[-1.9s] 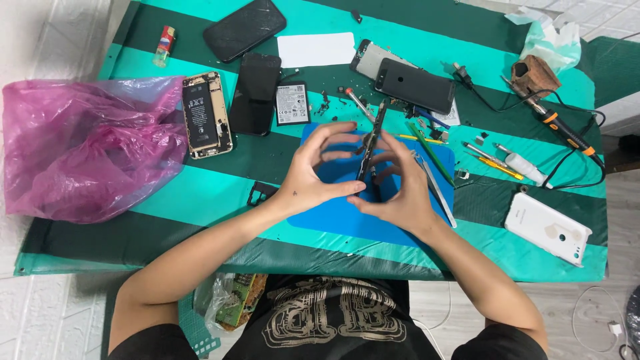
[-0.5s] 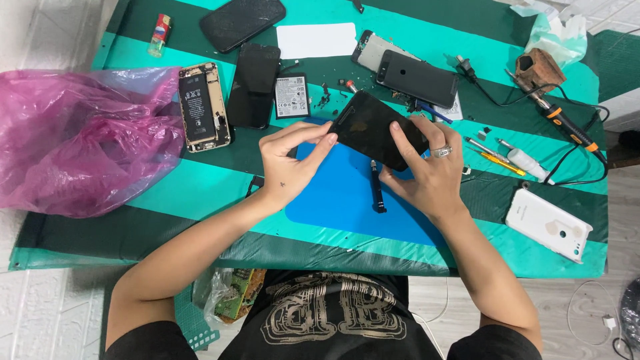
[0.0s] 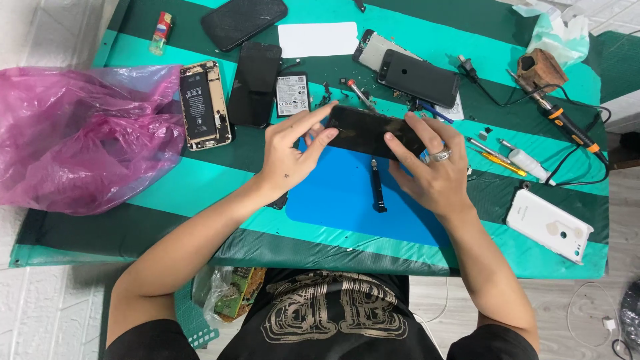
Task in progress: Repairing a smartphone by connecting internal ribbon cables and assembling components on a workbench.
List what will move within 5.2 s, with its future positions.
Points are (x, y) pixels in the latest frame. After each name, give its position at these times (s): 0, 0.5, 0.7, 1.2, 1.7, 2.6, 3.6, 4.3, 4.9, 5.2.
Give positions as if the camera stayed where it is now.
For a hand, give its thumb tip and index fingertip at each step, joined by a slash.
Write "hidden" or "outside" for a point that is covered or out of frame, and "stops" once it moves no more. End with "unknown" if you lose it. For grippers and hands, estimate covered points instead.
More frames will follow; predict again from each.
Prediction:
black smartphone body with screen: (376, 133) (379, 124) (379, 126) (379, 134) (373, 134) (373, 136) (365, 133) (364, 135) (358, 143) (355, 145)
left hand: (333, 129)/(335, 104) (326, 126)/(324, 101) (327, 127)/(325, 102) (329, 130)/(331, 107) (319, 126)/(325, 104) (317, 131)/(325, 108) (307, 127)/(316, 105) (312, 127)/(317, 97) (366, 172)/(327, 87) (366, 176)/(326, 92)
right hand: (399, 151)/(383, 136) (399, 152)/(448, 100) (422, 141)/(444, 106) (425, 136)/(431, 120) (424, 139)/(424, 119) (423, 140)/(425, 122) (412, 158)/(415, 130) (407, 173)/(417, 131) (393, 175)/(395, 140) (390, 179)/(389, 148)

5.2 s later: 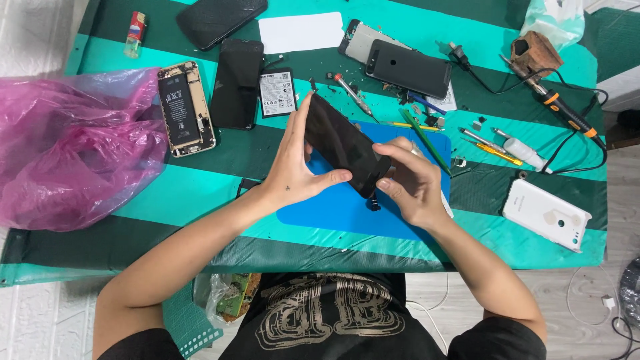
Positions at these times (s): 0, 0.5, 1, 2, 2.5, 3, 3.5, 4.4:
black smartphone body with screen: (344, 143) (335, 137) (344, 132) (359, 184) (366, 181) (366, 190) (362, 169) (343, 132)
left hand: (356, 176)/(310, 89) (354, 164)/(280, 81) (331, 141)/(295, 95) (350, 181)/(353, 182) (359, 181)/(357, 179) (363, 190)/(364, 194) (349, 167)/(352, 162) (315, 120)/(310, 101)
right hand: (382, 176)/(379, 144) (382, 165)/(380, 134) (397, 149)/(400, 128) (368, 187)/(366, 178) (380, 186)/(378, 176) (375, 196)/(373, 192) (381, 173)/(380, 166) (366, 155)/(367, 136)

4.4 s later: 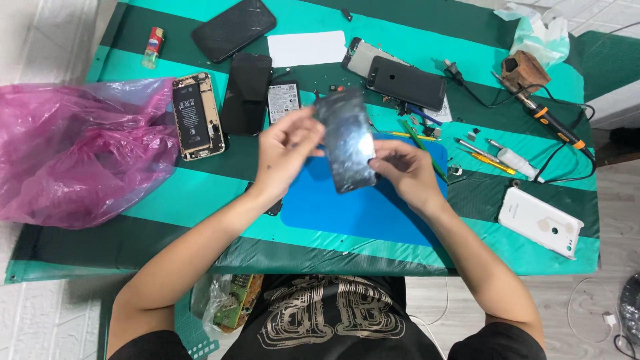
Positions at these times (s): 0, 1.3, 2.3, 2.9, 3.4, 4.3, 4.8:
black smartphone body with screen: (346, 140) (367, 111) (401, 153) (398, 161) (418, 152) (487, 117) (485, 134)
left hand: (320, 129)/(315, 111) (340, 158)/(340, 128) (351, 183)/(367, 173) (356, 175)/(374, 177) (360, 179)/(380, 173) (334, 123)/(347, 101) (380, 83)/(417, 54)
right hand: (367, 163)/(368, 145) (363, 169)/(382, 121) (369, 176)/(390, 133) (382, 185)/(382, 142) (393, 171)/(402, 132) (468, 103)/(485, 100) (447, 144)/(485, 108)

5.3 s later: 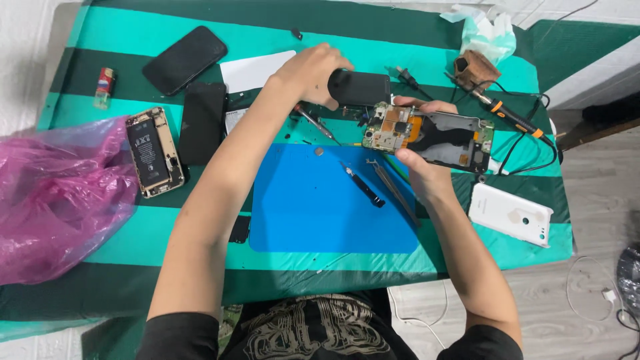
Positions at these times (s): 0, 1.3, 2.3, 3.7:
black smartphone body with screen: (428, 137) (396, 149) (342, 180) hidden
dark gray phone back cover: (359, 88) (282, 76) (332, 178) (308, 170)
left hand: (334, 108)/(350, 68) (257, 84)/(295, 89) (317, 215)/(310, 163) (295, 192)/(299, 169)
right hand: (400, 150)/(425, 112) (367, 168)/(378, 131) (317, 203)/(316, 159) (328, 196)/(326, 172)

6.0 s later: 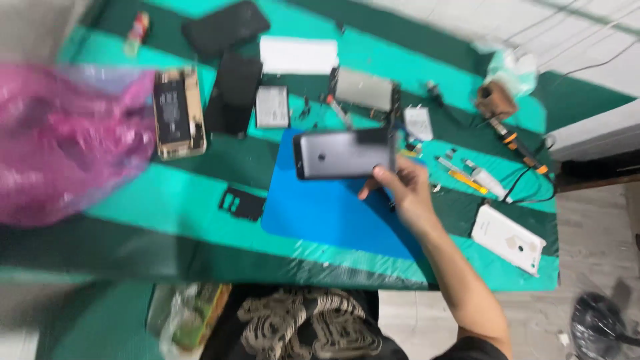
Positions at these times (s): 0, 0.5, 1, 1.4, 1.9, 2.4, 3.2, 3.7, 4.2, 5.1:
black smartphone body with screen: hidden hidden hidden hidden (345, 175) (335, 176) (330, 189) (339, 183) (335, 200) (355, 199)
dark gray phone back cover: (344, 154) (344, 146) (353, 134) (346, 146) (345, 182) (335, 183) (330, 195) (338, 186) (334, 204) (356, 209)
right hand: (377, 169)/(368, 166) (375, 165)/(368, 157) (379, 159)/(369, 154) (372, 168)/(365, 155) (362, 177)/(359, 171) (349, 191)/(349, 176) (342, 194)/(338, 190) (360, 189)/(361, 188) (334, 208)/(336, 202) (360, 206)/(362, 201)

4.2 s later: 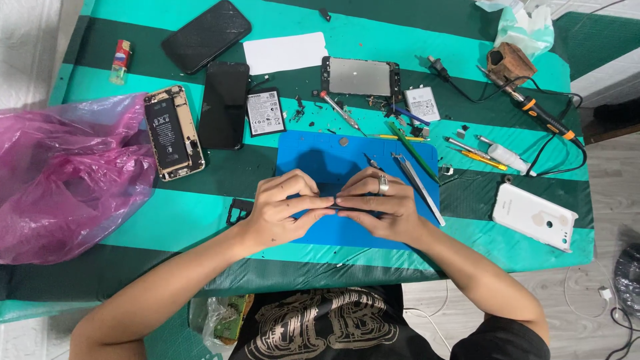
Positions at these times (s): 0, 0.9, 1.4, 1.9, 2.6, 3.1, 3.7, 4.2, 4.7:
black smartphone body with screen: (335, 203) (355, 201) (345, 228) (347, 220) (343, 183) (335, 193) (339, 192) (345, 196) (339, 199)
dark gray phone back cover: (335, 207) (357, 212) (347, 232) (349, 224) (343, 187) (335, 197) (339, 196) (345, 200) (341, 208)
left hand: (329, 202)/(334, 205) (334, 211)/(331, 195) (345, 232)/(346, 228) (337, 229)/(342, 219) (320, 184)/(326, 181) (325, 192)/(327, 192) (325, 190)/(326, 190) (322, 190)/(317, 193) (322, 205)/(318, 211)
right hand: (336, 211)/(336, 205) (362, 208)/(363, 203) (344, 232)/(339, 227) (341, 225)/(334, 214) (361, 183)/(360, 183) (343, 198)/(347, 195) (343, 196)/(342, 193) (367, 207)/(371, 199) (373, 212)/(369, 205)

